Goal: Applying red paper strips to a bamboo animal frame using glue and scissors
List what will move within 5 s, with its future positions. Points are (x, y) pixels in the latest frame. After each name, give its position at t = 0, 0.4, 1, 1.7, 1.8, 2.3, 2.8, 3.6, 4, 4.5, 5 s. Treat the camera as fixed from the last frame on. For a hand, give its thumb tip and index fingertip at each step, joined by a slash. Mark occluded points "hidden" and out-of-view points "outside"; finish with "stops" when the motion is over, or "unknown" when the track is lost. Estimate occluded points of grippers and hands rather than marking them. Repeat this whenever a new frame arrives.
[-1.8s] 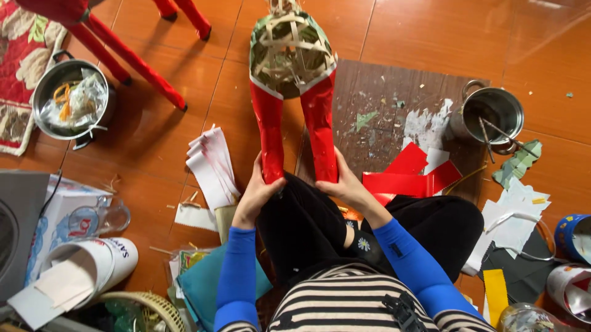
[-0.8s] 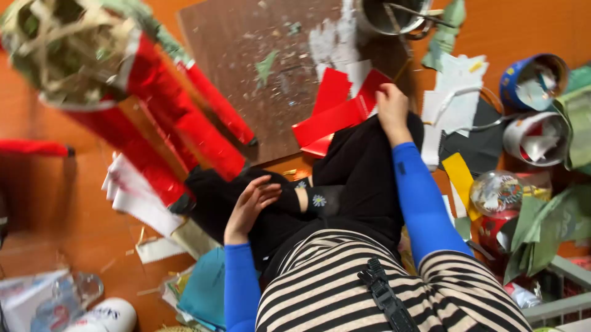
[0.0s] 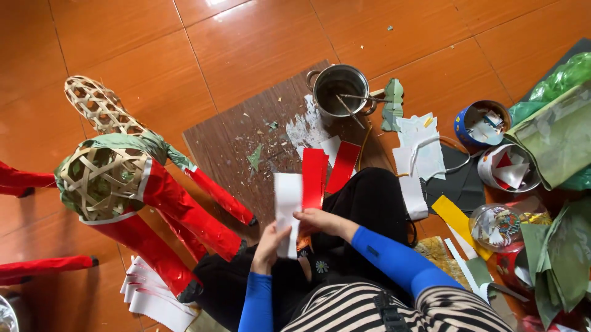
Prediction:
red paper strip with white back: (288, 212) (293, 199) (277, 202) (276, 201) (276, 200) (276, 202) (275, 201) (273, 206) (273, 202) stops
thin glue stick: (350, 111) (350, 111) (347, 112) (341, 123) (342, 120) (330, 118) (296, 169) (294, 231) (307, 246) (268, 191) (279, 182)
left hand: (294, 224)/(291, 223) (289, 228)/(291, 219) (286, 220)/(284, 215) (281, 213)/(280, 212) (281, 213)/(280, 212) (283, 215)/(281, 212) (288, 219)/(281, 212) (283, 225)/(287, 223) (282, 222)/(285, 222) (284, 221)/(288, 220) (287, 217)/(289, 215)
right hand: (291, 217)/(293, 224) (301, 161)/(295, 164) (359, 128)/(353, 116) (362, 145)/(358, 135) (358, 145)/(353, 131) (344, 140)/(340, 137) (318, 186)/(315, 182) (321, 243)/(313, 236) (331, 256)/(323, 250) (291, 207)/(281, 199) (299, 197)/(289, 189)

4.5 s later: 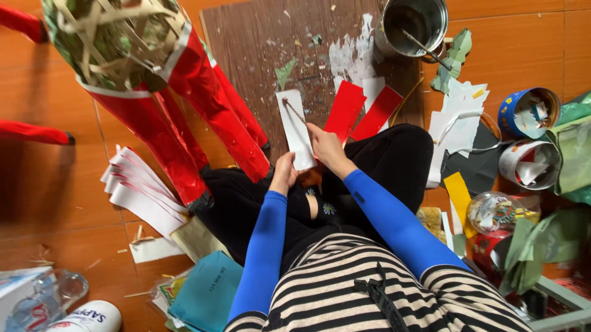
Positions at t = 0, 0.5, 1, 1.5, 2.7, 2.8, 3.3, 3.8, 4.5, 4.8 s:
thin glue stick: (295, 113) (312, 107) (363, 134) (347, 168) (429, 50) stops
left hand: (296, 150)/(299, 150) (301, 146)/(302, 145) stops
right hand: (315, 138)/(306, 126) (326, 131)/(317, 118) (345, 157)/(342, 153) (363, 171)/(358, 171) (364, 108)/(365, 90) (358, 117)/(358, 100) (337, 148)/(333, 132) (334, 151)/(331, 137) (331, 155)/(328, 142) (327, 162)/(322, 151)

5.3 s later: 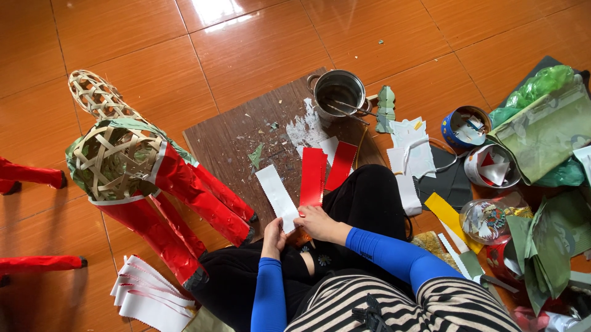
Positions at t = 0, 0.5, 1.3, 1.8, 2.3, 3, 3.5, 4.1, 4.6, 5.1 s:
left hand: (284, 217)/(283, 217) (284, 219)/(283, 217) (283, 216)/(284, 217) (292, 215)/(289, 213) (293, 220)/(287, 214) (291, 220)/(287, 215) (291, 221)/(289, 214) (291, 220)/(277, 207) (296, 219)/(289, 206) (293, 220)/(292, 215)
right hand: (304, 228)/(296, 224) (301, 228)/(295, 224) (295, 219)/(299, 220) (300, 212)/(303, 213) (303, 212)/(305, 212) (308, 212)/(297, 208) (298, 222)/(293, 222) (294, 216)/(297, 216) stops

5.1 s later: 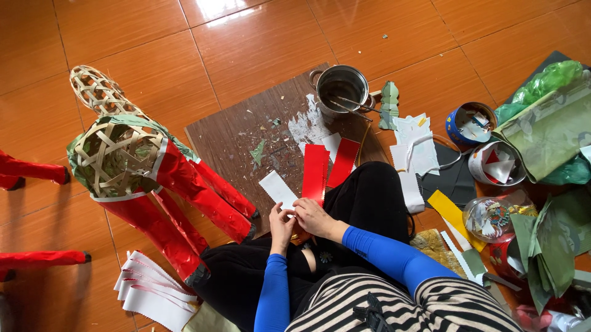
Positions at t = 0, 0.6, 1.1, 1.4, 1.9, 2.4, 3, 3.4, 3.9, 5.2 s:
red paper strip with white back: (280, 192) (277, 193) (272, 222) (219, 235) (144, 182) (144, 183) (148, 184) (149, 183) (151, 182) (150, 173)
left hand: (297, 217)/(297, 213) (284, 215)/(284, 209) (260, 244)/(257, 233) (198, 270)/(195, 264) (103, 223)/(108, 226) (115, 221)/(118, 223) (95, 216)/(115, 215) (100, 213)/(113, 212) (95, 205)/(125, 200) (87, 225)/(107, 218)
right hand: (297, 216)/(299, 215) (300, 210)/(291, 195) (283, 203)/(280, 201) (254, 187)/(251, 185) (179, 143)/(173, 133) (175, 138)/(178, 147) (179, 139)/(182, 151) (176, 139)/(181, 151) (173, 142)/(181, 154) (278, 174)/(275, 172)

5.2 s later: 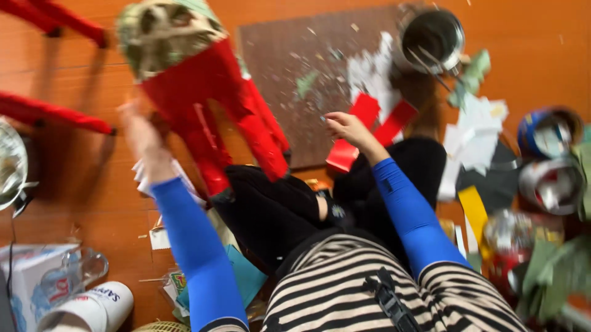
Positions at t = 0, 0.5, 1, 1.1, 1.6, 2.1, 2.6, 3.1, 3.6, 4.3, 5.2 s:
thin glue stick: (429, 73) (429, 73) (429, 73) (429, 73) (429, 73) (430, 61) (436, 56) (410, 70) (365, 113) (327, 159) (343, 152)
red paper strip with white back: (358, 120) (358, 120) (369, 131) (370, 131) (349, 139) (336, 137) (336, 138) (329, 136) (320, 139) (317, 143) (316, 133)
red paper strip with white back: hidden hidden hidden hidden (332, 174) (343, 136) (344, 138) (335, 132) stops
left hand: (127, 106)/(146, 105) (328, 176)/(331, 170) (323, 160)/(323, 156) (324, 160)/(322, 150) (335, 159)/(332, 150) (328, 155)/(322, 147) (324, 155)/(320, 147) (314, 150)/(316, 144) (318, 155)/(315, 151) (319, 167)/(310, 172) (317, 157)/(313, 158)
right hand: (329, 121)/(325, 118) (335, 177)/(337, 156) (350, 148)/(352, 145) (359, 141)/(360, 138) (363, 110)/(360, 107) (445, 75)/(446, 71) (446, 76)/(444, 65) (412, 96)/(411, 90) (372, 128)/(369, 120) (350, 178)/(343, 168) (363, 176)/(356, 164)

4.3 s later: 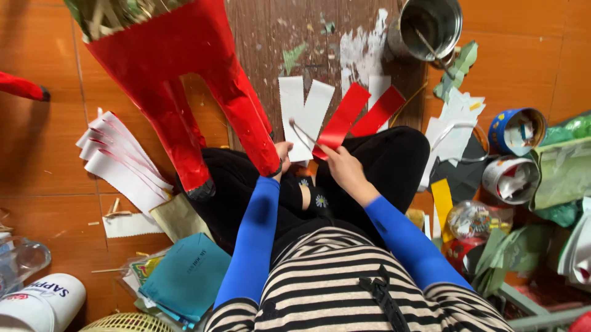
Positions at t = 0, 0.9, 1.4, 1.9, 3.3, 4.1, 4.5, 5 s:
thin glue stick: (305, 135) (323, 128) (301, 83) (310, 84) (408, 35) stops
red paper strip with white back: (295, 117) (292, 107) (290, 106) (292, 104) (289, 99) (306, 109) (201, 70) outside
left hand: (294, 142)/(284, 145) (293, 131)/(288, 131) (290, 128)/(286, 129) (292, 127)/(288, 128) (288, 120)/(287, 119) (301, 148)/(306, 142) (137, 124)/(126, 124) (38, 32)/outside
right hand: (329, 157)/(323, 146) (345, 157)/(338, 143) (318, 114)/(314, 100) (328, 113)/(324, 95) (306, 136)/(303, 137) (310, 121)/(296, 108) (268, 32)/(264, 31) outside

